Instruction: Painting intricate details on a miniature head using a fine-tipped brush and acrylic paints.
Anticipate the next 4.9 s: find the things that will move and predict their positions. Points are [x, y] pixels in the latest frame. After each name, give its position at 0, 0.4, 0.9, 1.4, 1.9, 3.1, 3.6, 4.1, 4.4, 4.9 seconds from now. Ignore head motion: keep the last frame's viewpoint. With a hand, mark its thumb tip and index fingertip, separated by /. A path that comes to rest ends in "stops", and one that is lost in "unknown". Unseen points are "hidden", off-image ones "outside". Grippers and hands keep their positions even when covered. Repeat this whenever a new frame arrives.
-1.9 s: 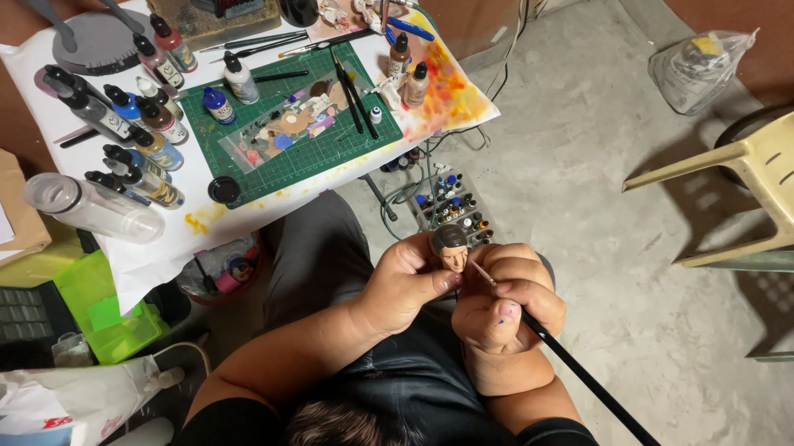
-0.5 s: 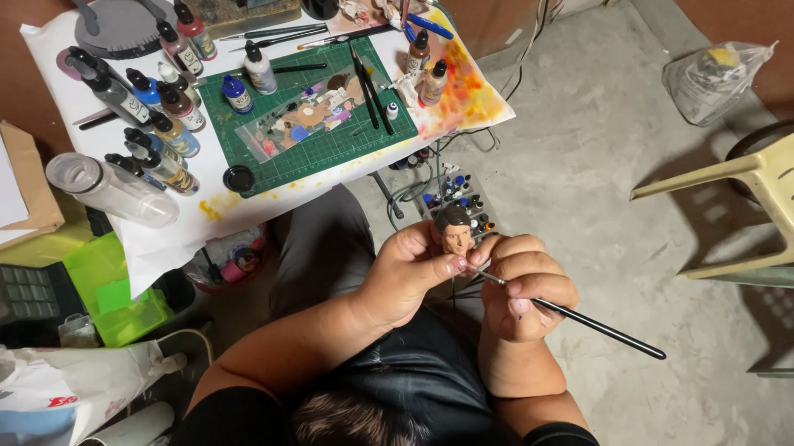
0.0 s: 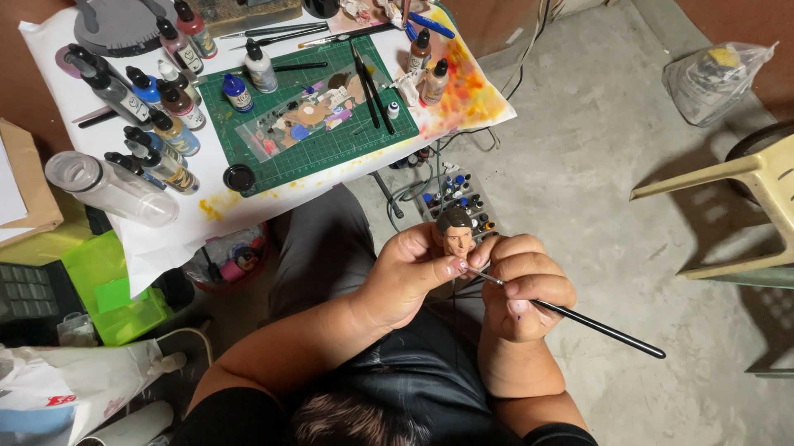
black fine-tipped paintbrush: [564, 311] [569, 303] [573, 323] [569, 325] [567, 321] [577, 331] stops
right hand: [511, 306]/[508, 295] [520, 298]/[516, 291] [519, 316]/[509, 296] [511, 312]/[503, 294] [516, 292]/[521, 287] [508, 278]/[510, 281] stops

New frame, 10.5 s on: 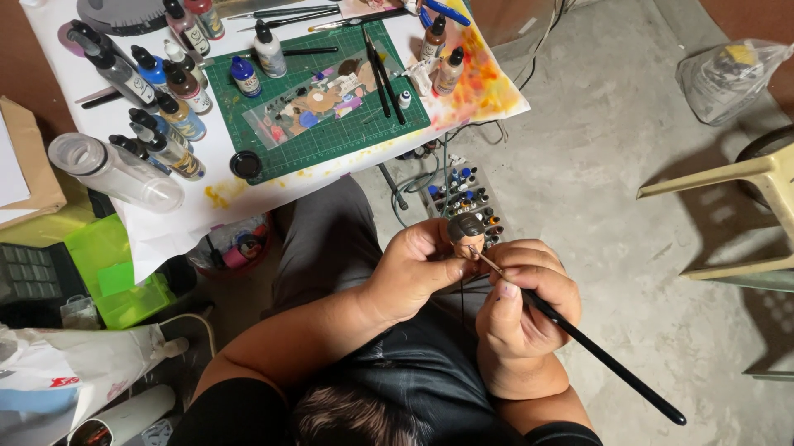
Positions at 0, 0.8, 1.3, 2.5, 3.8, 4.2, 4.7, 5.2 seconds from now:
miniature head on a thin rod: [466, 235] [465, 236] [465, 236] [466, 236] [390, 186] [346, 134] [295, 104] [293, 106]
black fine-tipped paintbrush: [577, 334] [577, 335] [578, 335] [577, 335] [597, 276] [540, 233] [541, 223] [541, 223]
left hand: [484, 267]/[470, 253] [482, 268]/[471, 251] [485, 269]/[470, 252] [484, 268]/[471, 251] [413, 214]/[394, 215] [365, 164]/[362, 170] [317, 139]/[322, 134] [318, 141]/[322, 134]
right hand: [507, 280]/[508, 281] [504, 281]/[508, 280] [506, 282]/[508, 281] [505, 279]/[506, 280] [547, 239]/[547, 244] [511, 217]/[511, 215] [515, 210]/[514, 210] [515, 211]/[514, 211]

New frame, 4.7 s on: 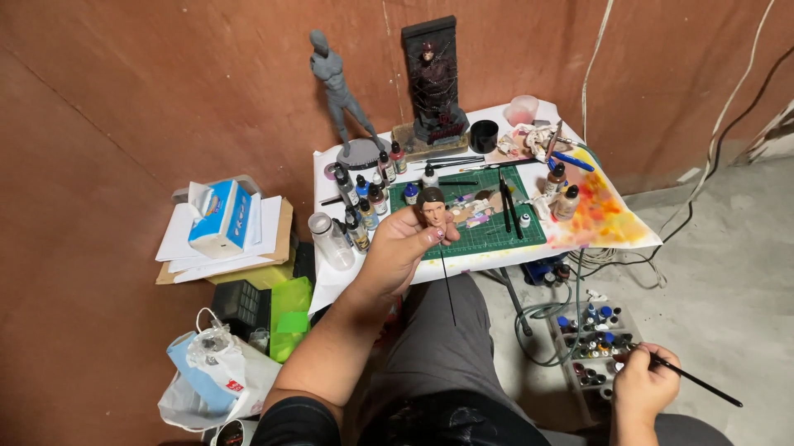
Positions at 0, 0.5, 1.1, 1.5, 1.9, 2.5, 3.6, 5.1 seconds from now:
miniature head on a thin rod: [432, 208] [431, 209] [427, 210] [423, 211] [423, 214] [435, 199] [436, 183] [688, 211]
left hand: [441, 230]/[444, 227] [440, 231]/[444, 227] [436, 233]/[437, 228] [435, 234]/[432, 228] [434, 235]/[435, 230] [441, 220]/[447, 212] [440, 200]/[447, 196] [686, 228]/[691, 223]

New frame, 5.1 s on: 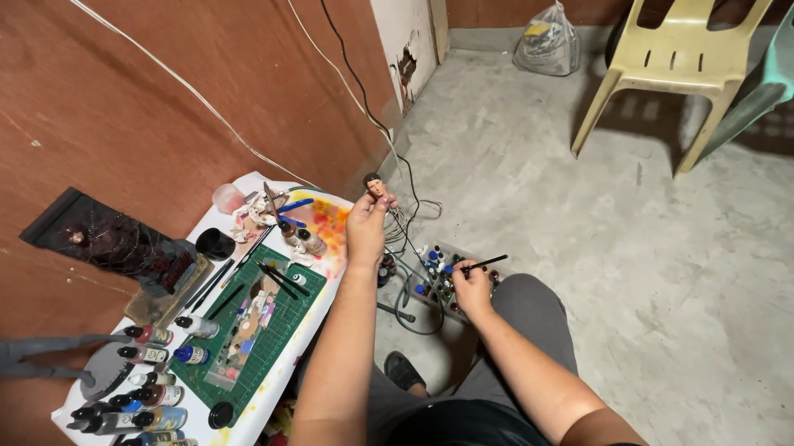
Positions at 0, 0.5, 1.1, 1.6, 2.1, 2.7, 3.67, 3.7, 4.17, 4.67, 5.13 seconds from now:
miniature head on a thin rod: [375, 186] [370, 183] [369, 184] [370, 186] [372, 188] [375, 189] [372, 196] [371, 196] [370, 200] [204, 167] outside
left hand: [384, 196]/[384, 191] [381, 193]/[381, 187] [379, 192]/[380, 188] [381, 195]/[382, 191] [382, 197]/[383, 193] [385, 199]/[387, 192] [379, 209]/[389, 195] [380, 209]/[389, 195] [376, 214]/[387, 201] [231, 181]/[226, 171] outside

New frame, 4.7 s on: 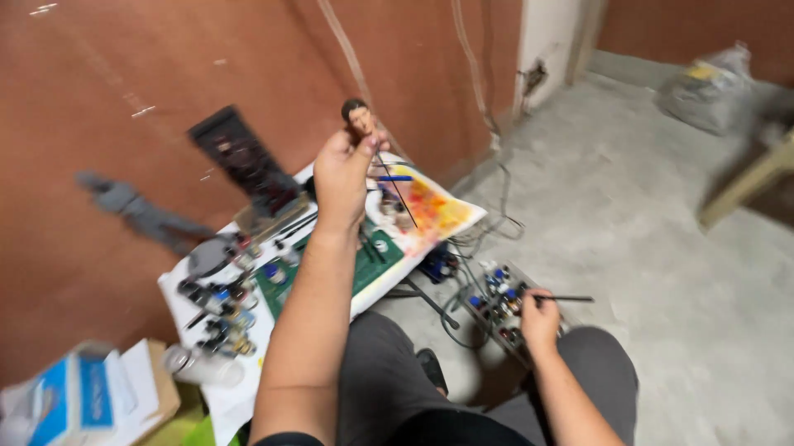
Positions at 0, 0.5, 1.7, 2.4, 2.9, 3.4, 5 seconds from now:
miniature head on a thin rod: [357, 118] [108, 107] outside outside [267, 383] [286, 375] hidden
black fine-tipped paintbrush: [558, 297] [563, 293] [548, 292] [495, 299] [413, 238] [393, 234] [396, 247]
left hand: [374, 137]/[372, 127] [138, 128]/[139, 126] outside outside [273, 392]/[273, 398] [291, 384]/[289, 390] [184, 166]/[187, 176]
right hand: [528, 297]/[526, 293] [525, 300]/[519, 293] [513, 301]/[510, 295] [451, 299]/[456, 299] [387, 257]/[386, 253] [386, 257]/[376, 252] [465, 344]/[465, 350]

